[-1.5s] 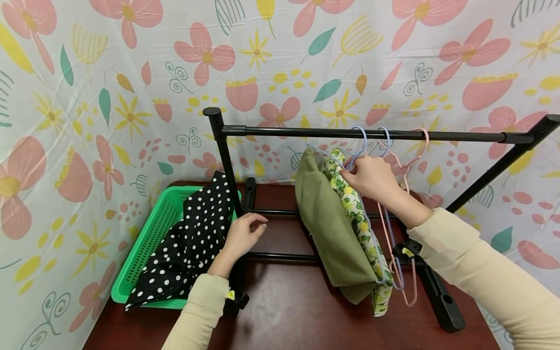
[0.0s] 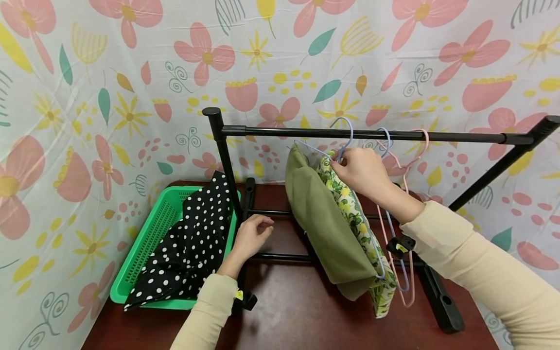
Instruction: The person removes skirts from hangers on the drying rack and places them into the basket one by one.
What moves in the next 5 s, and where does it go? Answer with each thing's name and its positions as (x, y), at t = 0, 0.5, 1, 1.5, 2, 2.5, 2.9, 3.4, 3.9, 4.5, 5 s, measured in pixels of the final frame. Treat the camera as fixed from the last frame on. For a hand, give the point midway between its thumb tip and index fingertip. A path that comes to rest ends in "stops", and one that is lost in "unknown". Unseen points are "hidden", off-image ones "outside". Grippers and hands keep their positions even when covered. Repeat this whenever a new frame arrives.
olive green skirt: (326, 224) (322, 223) (315, 221) (308, 223) (307, 223) (307, 225) (304, 223) (303, 223) (299, 221) (295, 219) (289, 216)
light blue hanger: (339, 157) (333, 157) (327, 159) (318, 159) (319, 159) (325, 160) (330, 160) (337, 159) (340, 158) stops
left hand: (282, 225) (283, 224) (282, 221) (289, 224) (293, 224) (287, 227) (281, 226) (274, 225) (268, 218) (261, 209) (255, 205)
right hand: (344, 165) (338, 165) (333, 165) (322, 166) (328, 168) (334, 170) (338, 170) (347, 169) stops

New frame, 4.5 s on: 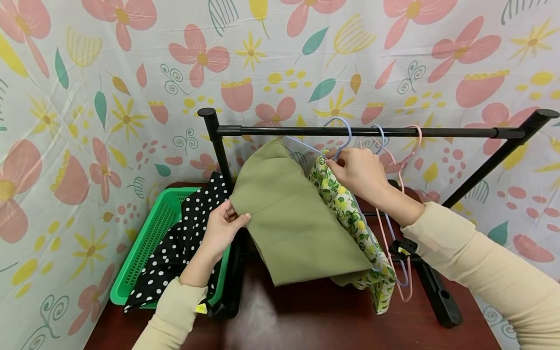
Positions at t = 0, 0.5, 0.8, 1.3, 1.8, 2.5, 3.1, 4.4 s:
olive green skirt: (292, 218) (287, 214) (285, 213) (279, 209) (273, 206) (269, 202) (264, 200) (256, 199)
left hand: (258, 208) (252, 205) (247, 204) (234, 202) (221, 198) (209, 196) (198, 193) (180, 180)

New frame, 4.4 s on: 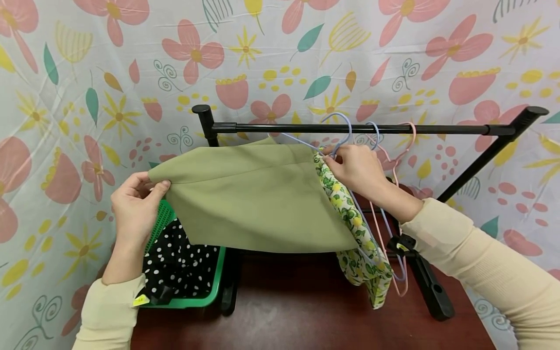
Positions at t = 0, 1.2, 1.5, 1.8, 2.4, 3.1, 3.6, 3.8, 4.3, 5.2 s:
olive green skirt: (252, 196) (213, 197) (176, 215) (165, 217) (147, 218) (135, 220) (134, 224) (139, 227) (154, 234) (174, 233)
light blue hanger: (333, 153) (334, 151) (337, 150) (336, 149) (342, 147) (353, 150) (365, 153) (369, 156) (385, 161) (408, 169)
left hand: (175, 178) (144, 168) (129, 168) (104, 173) (82, 171) (58, 174) (67, 178) (78, 181) (113, 189) (144, 194)
right hand: (340, 166) (335, 157) (346, 160) (339, 156) (341, 149) (361, 157) (379, 159) (386, 161) (402, 167) (415, 167)

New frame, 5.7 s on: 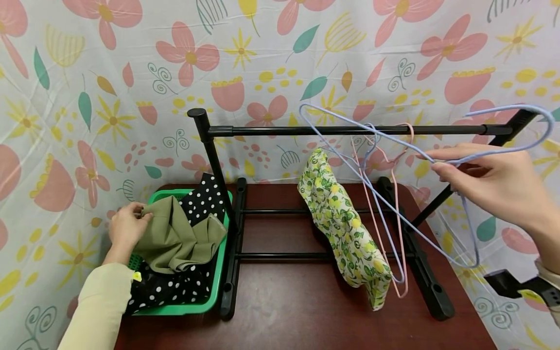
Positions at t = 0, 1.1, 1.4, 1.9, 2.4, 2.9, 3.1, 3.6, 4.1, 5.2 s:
olive green skirt: (177, 237) (185, 239) (186, 239) (188, 240) (188, 239) (194, 240) stops
light blue hanger: (429, 167) (493, 175) (504, 175) (499, 189) (495, 203) (491, 213) (487, 218) (483, 226) (479, 233) (471, 229)
left hand: (157, 209) (174, 229) (178, 231) (185, 234) (184, 233) (186, 229) (191, 227) (200, 225) stops
right hand: (443, 163) (506, 159) (520, 164) (513, 180) (509, 196) (503, 209) (500, 214) (495, 223) (491, 231) (484, 227)

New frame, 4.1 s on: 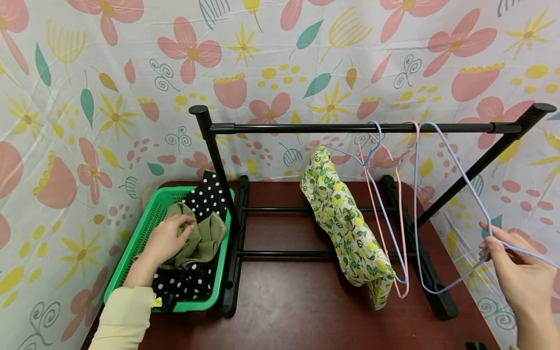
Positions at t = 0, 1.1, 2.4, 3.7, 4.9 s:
light blue hanger: (486, 233) (477, 229) (453, 190) (428, 164) (416, 163)
left hand: (204, 224) (203, 224) (206, 224) (220, 218) (233, 218)
right hand: (497, 232) (490, 227) (466, 187) (446, 169) (429, 170)

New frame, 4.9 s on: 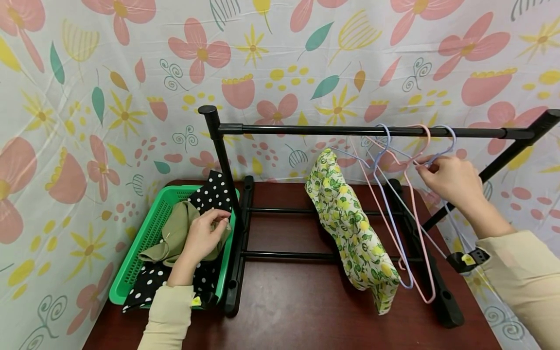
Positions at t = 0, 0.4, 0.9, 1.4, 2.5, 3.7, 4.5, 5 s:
left hand: (238, 218) (239, 218) (238, 219) (239, 217) (254, 215) (265, 222) (270, 222) (272, 222)
right hand: (437, 175) (433, 173) (440, 167) (437, 169) (382, 172) (383, 174) (384, 172) (379, 171)

